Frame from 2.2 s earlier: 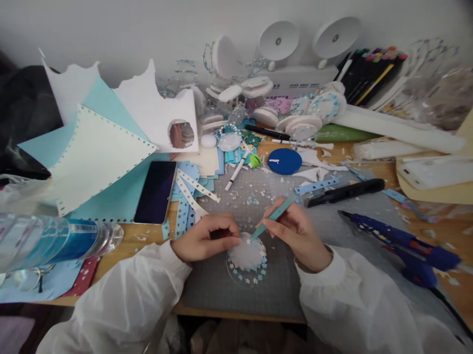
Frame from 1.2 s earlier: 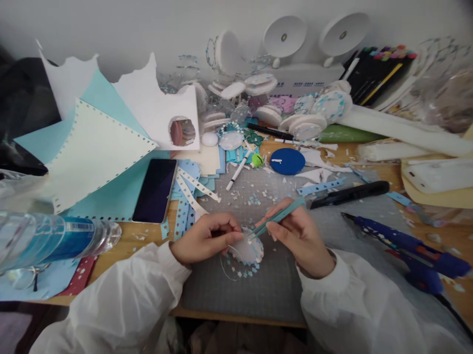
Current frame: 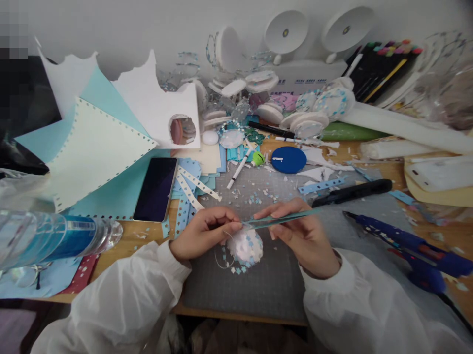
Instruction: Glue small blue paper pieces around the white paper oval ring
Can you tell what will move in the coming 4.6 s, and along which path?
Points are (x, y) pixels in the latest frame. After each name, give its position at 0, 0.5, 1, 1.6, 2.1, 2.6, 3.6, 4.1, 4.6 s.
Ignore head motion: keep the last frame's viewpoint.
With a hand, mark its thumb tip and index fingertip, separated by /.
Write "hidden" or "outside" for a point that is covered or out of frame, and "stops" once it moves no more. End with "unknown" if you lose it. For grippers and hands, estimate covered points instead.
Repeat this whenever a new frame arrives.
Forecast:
white oval ring decorated with blue paper bits: (244, 249) (248, 258) (249, 252) (245, 242) (245, 241) (245, 243) (247, 241) (246, 231) (244, 241)
teal tweezers: (279, 219) (280, 216) (282, 217) (286, 218) (289, 221) (286, 221) (332, 189) (322, 190) (313, 196)
left hand: (245, 226)/(238, 230) (247, 232)/(245, 240) (243, 233)/(249, 241) (240, 225)/(246, 229) (241, 227)/(247, 228) (244, 229)/(245, 229) (242, 236)/(252, 225) (227, 210)/(243, 206) (250, 254)/(250, 222)
right hand: (271, 226)/(277, 220) (274, 224)/(277, 218) (273, 222)/(278, 217) (273, 222)/(280, 218) (273, 223)/(279, 219) (272, 226)/(278, 220) (314, 188)/(322, 186) (307, 189)/(316, 187) (294, 194)/(304, 195)

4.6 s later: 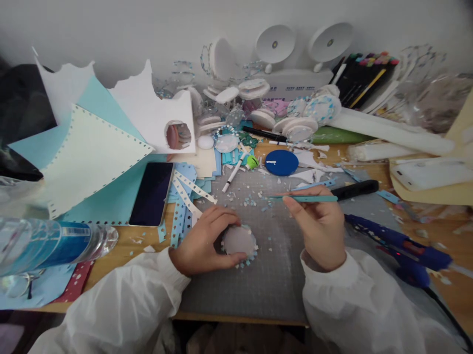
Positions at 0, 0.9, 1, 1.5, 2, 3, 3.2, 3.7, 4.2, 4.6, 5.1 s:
white oval ring decorated with blue paper bits: (239, 244) (238, 256) stops
teal tweezers: (303, 199) (276, 219) (273, 221) (293, 222) (278, 225) (276, 225) (276, 226) (272, 223) (275, 221) (279, 215) (286, 213)
small blue paper piece: hidden (247, 227) (247, 227) (256, 222) (240, 232) (240, 232) (240, 233) (240, 236) (242, 235) (248, 227) (249, 222)
left hand: (245, 256)/(244, 225) (214, 209)/(219, 220) (214, 210)/(219, 222) (227, 227)/(225, 234) (239, 235)/(241, 231) (238, 235)/(239, 234) (237, 233)/(239, 232) (237, 236)/(242, 235) (239, 237)/(244, 238) (236, 227)/(240, 226) (228, 215)/(231, 213)
right hand: (285, 197)/(295, 198) (262, 221)/(265, 225) (260, 224)/(263, 228) (272, 224)/(280, 225) (269, 228)/(276, 226) (268, 228)/(278, 225) (267, 229)/(277, 227) (264, 223)/(272, 222) (268, 223)/(275, 221) (276, 214)/(282, 216) (276, 213)/(285, 214)

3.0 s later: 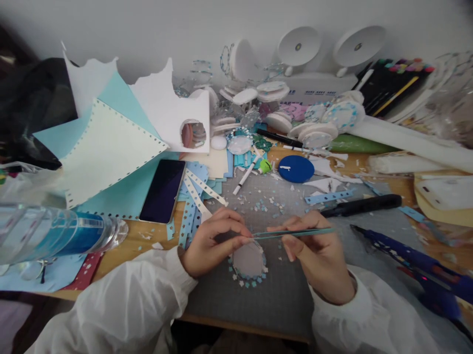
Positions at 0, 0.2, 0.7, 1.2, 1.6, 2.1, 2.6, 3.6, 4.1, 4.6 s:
teal tweezers: (293, 233) (293, 235) (288, 231) (291, 229) (296, 223) (305, 221) (314, 228) (223, 259) (224, 255) (225, 261)
blue hot glue gun: (424, 265) (424, 265) (424, 265) (424, 265) (424, 265) (424, 265) (424, 265) (424, 265) (423, 270) (446, 239)
small blue paper piece: (253, 237) (253, 238) (253, 241) (255, 240) (262, 232) (263, 227) (253, 223) (235, 216) (237, 214) (241, 221)
left hand: (251, 239)/(252, 239) (249, 237)/(251, 237) (250, 240)/(254, 240) (252, 242)/(257, 243) (249, 231)/(253, 230) (240, 218)/(244, 216) (242, 232)/(242, 238) (237, 233)/(229, 246) (239, 230)/(231, 243) (243, 238)/(231, 251)
right hand: (284, 236)/(295, 233) (284, 236)/(293, 236) (280, 230)/(287, 230) (284, 231)/(291, 229) (294, 222)/(299, 224) (294, 221)/(303, 222) (291, 225)/(301, 230) unknown

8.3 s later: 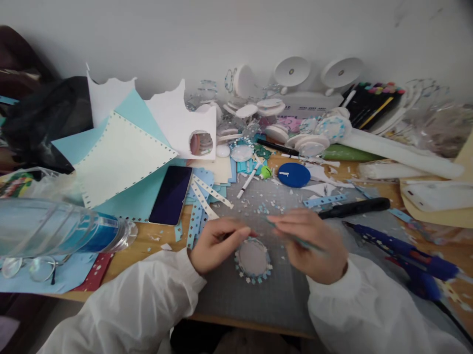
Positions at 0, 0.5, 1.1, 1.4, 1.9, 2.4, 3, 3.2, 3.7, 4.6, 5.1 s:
white oval ring decorated with blue paper bits: (253, 259) (253, 260) (260, 259) (261, 259) (263, 256) (264, 257) (264, 260) (265, 260) (262, 254) (263, 262) (261, 268)
teal tweezers: (297, 238) (300, 219) (298, 223) (298, 223) (300, 223) (297, 223) (297, 225) (299, 224) (323, 205) (303, 218) (307, 215)
small blue paper piece: (259, 229) (269, 236) (269, 240) (270, 240) (272, 238) (274, 241) (273, 245) hidden hidden hidden hidden
left hand: (251, 234)/(256, 239) (258, 288)/(256, 243) (264, 285)/(261, 244) (266, 286)/(262, 242) (263, 282)/(268, 239) (263, 283)/(271, 239) (264, 286)/(273, 241) (266, 286)/(275, 241) (268, 291)/(269, 237) (268, 308)/(270, 243) (267, 322)/(276, 249)
right hand: (281, 231)/(273, 231) (293, 218)/(295, 219) (291, 225)/(292, 224) (289, 226)/(291, 225) (292, 225)/(293, 223) (294, 221)/(293, 221) (295, 225)/(293, 225) (297, 222)/(295, 222) (314, 205)/(317, 205) (287, 213)/(291, 217) (291, 209)/(297, 215)

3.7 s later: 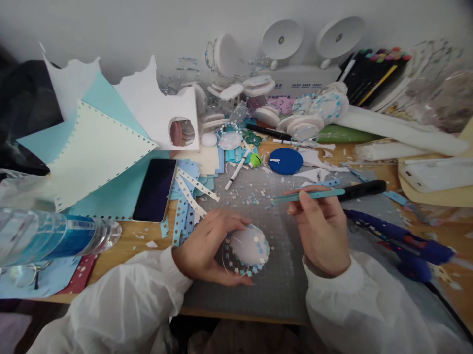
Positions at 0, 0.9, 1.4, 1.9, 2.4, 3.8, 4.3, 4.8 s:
white oval ring decorated with blue paper bits: (246, 250) (247, 258) (245, 263) stops
teal tweezers: (310, 195) (290, 209) (295, 206) (286, 224) (279, 231) (280, 218) (291, 206) (286, 212)
small pale paper piece: hidden hidden hidden (242, 215) (240, 223) (243, 228) (266, 211) (252, 220)
left hand: (251, 287)/(251, 232) (251, 305)/(253, 238) (249, 318)/(260, 243) (241, 230)/(241, 221) (237, 227)/(241, 225) (240, 231)/(243, 234) (233, 224)/(236, 231) (237, 228)/(236, 219)
right hand: (300, 195)/(304, 195) (274, 204)/(277, 208) (279, 200)/(284, 205) (273, 227)/(287, 229) (268, 234)/(280, 236) (271, 220)/(281, 217) (290, 202)/(295, 204) (280, 212)/(291, 212)

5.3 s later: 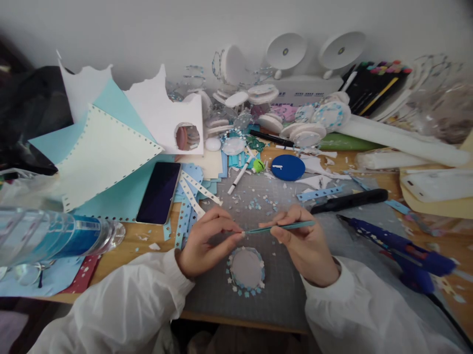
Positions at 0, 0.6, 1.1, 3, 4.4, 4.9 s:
teal tweezers: (282, 227) (281, 226) (284, 245) (220, 268) (221, 272) (221, 273)
blue hot glue gun: (404, 252) (404, 252) (404, 252) hidden (300, 223) (299, 225)
left hand: (241, 235)/(242, 234) (241, 237)/(243, 236) (236, 229)/(232, 237) (240, 245)/(228, 260) (242, 254)/(219, 260) (241, 252)/(219, 259)
right hand: (273, 229)/(284, 228) (275, 226)/(285, 225) (271, 245)/(284, 254) unknown

